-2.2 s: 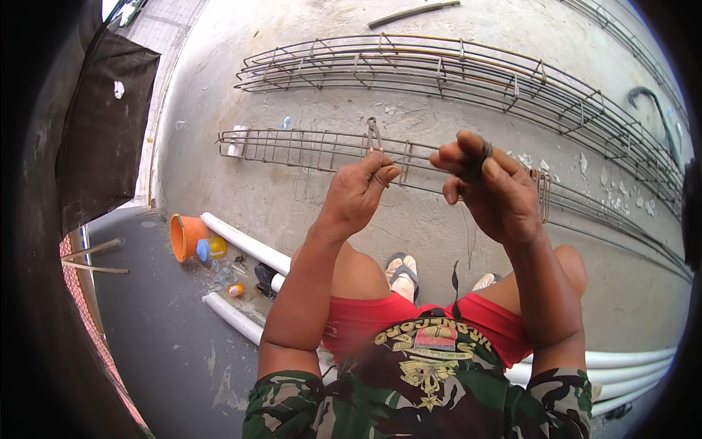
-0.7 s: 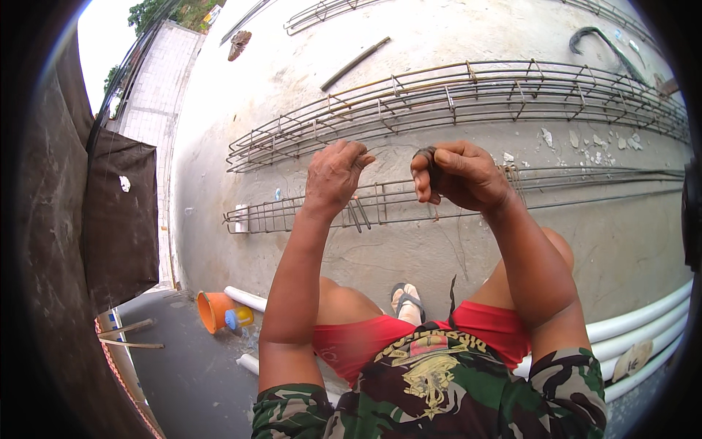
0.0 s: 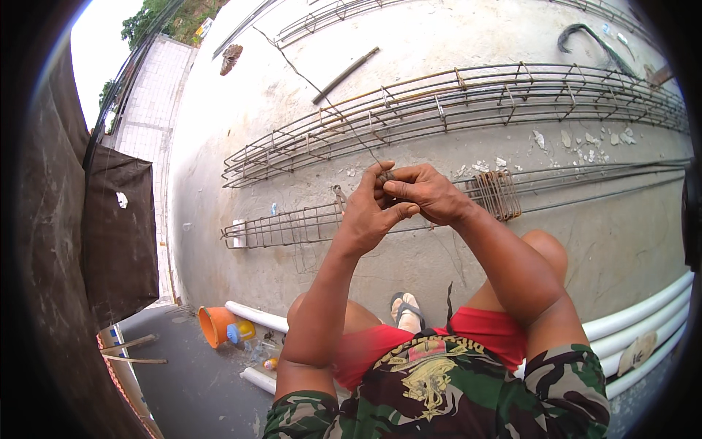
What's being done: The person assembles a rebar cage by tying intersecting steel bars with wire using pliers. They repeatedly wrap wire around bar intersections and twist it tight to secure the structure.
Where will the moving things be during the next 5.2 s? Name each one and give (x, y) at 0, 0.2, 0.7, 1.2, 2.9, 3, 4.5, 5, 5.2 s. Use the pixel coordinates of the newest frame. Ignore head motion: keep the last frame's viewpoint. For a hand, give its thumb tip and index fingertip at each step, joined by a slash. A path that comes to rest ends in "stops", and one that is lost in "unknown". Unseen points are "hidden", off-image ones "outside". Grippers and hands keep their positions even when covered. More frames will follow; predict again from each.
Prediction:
small coil of tie wire: (386, 178) (383, 181) (389, 191) (398, 176) (609, 288) stops
bunch of thin wire strands: hidden hidden hidden hidden (304, 256) (304, 256) (271, 288) (266, 274) (266, 279)
left hand: (414, 201)/(395, 175) (401, 191)/(395, 170) (391, 195)/(390, 179) (400, 183)/(397, 180) (303, 229)/(294, 221) (305, 244)/(296, 238) (278, 289)/(282, 283) (270, 280)/(274, 278) (274, 286)/(278, 288)
right hand: (387, 182)/(373, 187) (398, 177)/(381, 189) (379, 186)/(388, 191) (391, 187)/(400, 180) (543, 248)/(545, 250) (545, 244)/(547, 245) (259, 267)/(250, 263) (261, 224)/(268, 218) (267, 170)/(281, 161)

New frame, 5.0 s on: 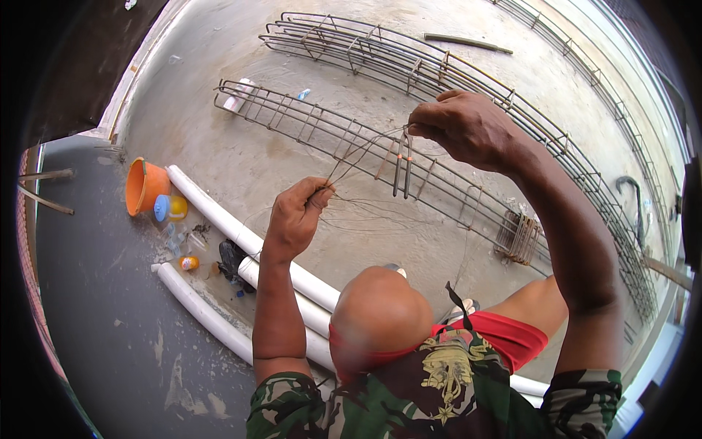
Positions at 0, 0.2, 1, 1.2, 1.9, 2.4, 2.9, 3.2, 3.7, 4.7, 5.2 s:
bunch of thin wire strands: (342, 184) (335, 192) (237, 144) (248, 61) (575, 105) (562, 183) (591, 227) (620, 324) (541, 342) (583, 367) (575, 359)
left hand: (327, 192)/(327, 191) (318, 200)/(316, 203) (216, 141)/(225, 156) (256, 69)/(260, 84) (567, 119)/(564, 116) (552, 161)/(550, 171) (533, 114)/(535, 102) (497, 129)/(497, 124) (455, 150)/(448, 146) (439, 166)/(434, 161) (443, 171)/(434, 166)
right hand: (415, 126)/(421, 123) (476, 82)/(484, 88) (581, 279)/(575, 280) (546, 308)/(547, 308) (546, 184)/(608, 162) (568, 191)/(582, 177) (597, 222)/(590, 223) (638, 315)/(634, 315) (533, 330)/(533, 335) (580, 374)/(576, 377) (558, 352)/(559, 356)

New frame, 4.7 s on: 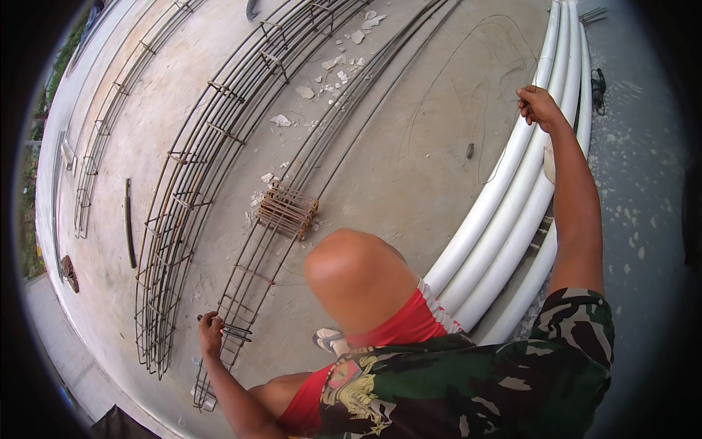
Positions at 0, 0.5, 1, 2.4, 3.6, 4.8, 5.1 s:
bunch of thin wire strands: (507, 79) (492, 83) (492, 83) hidden hidden hidden hidden
long length of tie wire: (293, 295) (293, 295) (293, 295) (208, 346) (203, 375) (222, 367) (221, 340)
left hand: (217, 318)/(217, 313) (219, 321)/(219, 318) (272, 290)/(272, 294) (173, 358)/(175, 351) (206, 419)/(203, 416) (208, 403)/(204, 399) (211, 390)/(211, 387)
right hand: (517, 91)/(519, 97) (471, 122)/(479, 114) (379, 217)/(375, 207) (245, 331)/(240, 311) (239, 245)/(243, 232) (285, 238)/(292, 231) (252, 226)/(267, 219)

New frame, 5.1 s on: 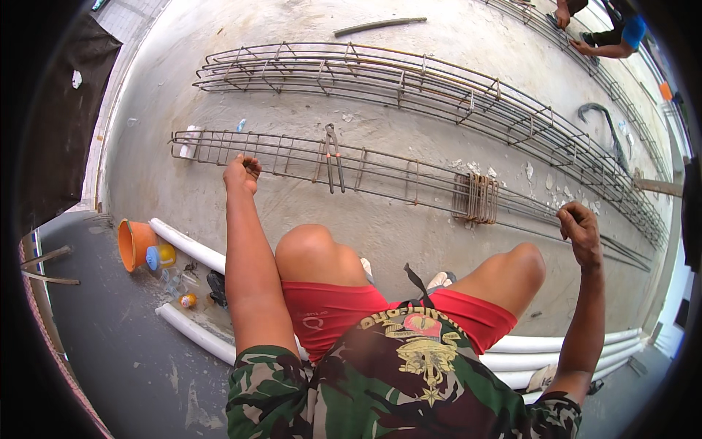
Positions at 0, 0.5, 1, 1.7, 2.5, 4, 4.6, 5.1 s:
long length of tie wire: (406, 178) (425, 161) (218, 140) (439, 130) (451, 157) (458, 192) (442, 182) (435, 170)
left hand: (237, 155)/(243, 154) (246, 160)/(249, 159) (208, 137)/(214, 128) (404, 161)/(410, 164) (424, 183)/(420, 177) (416, 186)/(409, 182) (449, 202)/(440, 174) (432, 186)/(431, 168)
right hand: (560, 214)/(558, 220) (581, 181)/(575, 181) (564, 164)/(575, 152) (479, 162)/(450, 136) (458, 167)/(454, 152) (474, 199)/(453, 185) (446, 186)/(426, 186) (435, 178)/(426, 184)

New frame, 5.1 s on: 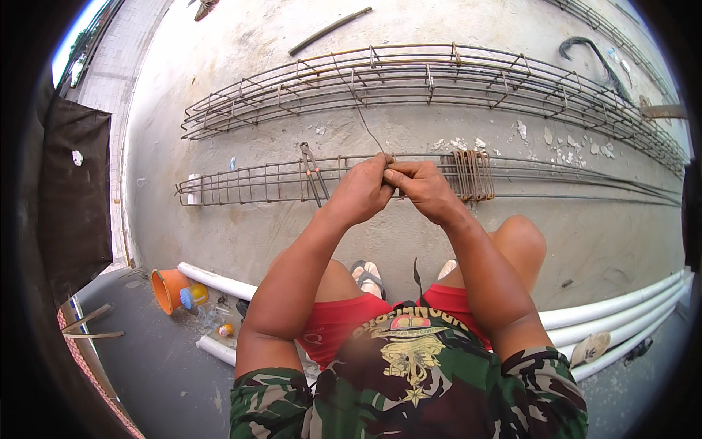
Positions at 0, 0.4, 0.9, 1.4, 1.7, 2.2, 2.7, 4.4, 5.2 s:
long length of tie wire: (388, 165) (398, 147) (443, 119) (453, 209) (425, 198) (404, 267) (394, 245) (396, 203) (396, 202)
left hand: (390, 182)/(387, 163) (397, 170)/(385, 162) (411, 191)/(404, 182) (409, 195)/(396, 192) (413, 206)/(406, 211) (397, 203)/(394, 206) (397, 200)/(394, 198) (396, 196)/(395, 195) (397, 192)/(394, 194)
right hand: (387, 174)/(383, 182) (423, 136)/(415, 118) (438, 111)/(426, 106) (431, 153)/(428, 155) (424, 195)/(422, 198) (408, 235)/(406, 230) (402, 215)/(400, 212) (393, 201)/(397, 203) (395, 201)/(397, 204)

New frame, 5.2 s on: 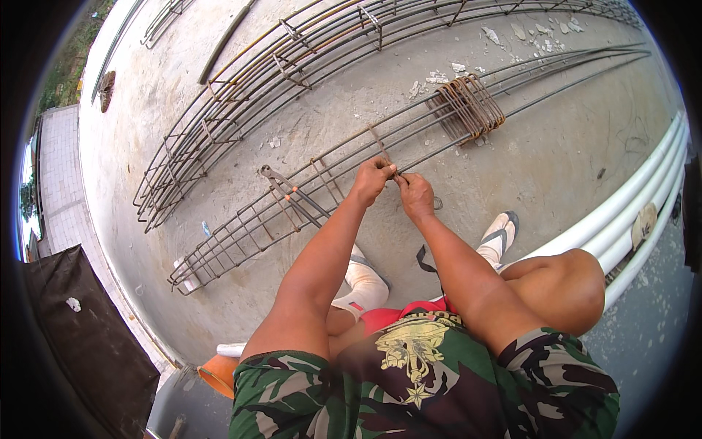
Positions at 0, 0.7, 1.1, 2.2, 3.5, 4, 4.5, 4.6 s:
left hand: (396, 165)/(394, 170) (397, 173)/(397, 173) (394, 179)/(394, 178) (394, 169)/(390, 164) (383, 173)/(393, 171) (397, 160)/(396, 165) (403, 172)/(404, 171) (404, 173)/(405, 172)
right hand: (398, 177)/(401, 179) (399, 177)/(403, 180) (401, 178)/(405, 180) (398, 179)/(405, 183) (395, 173)/(406, 173) (401, 182)/(405, 179) (406, 178)/(408, 183) (411, 185)/(415, 190)

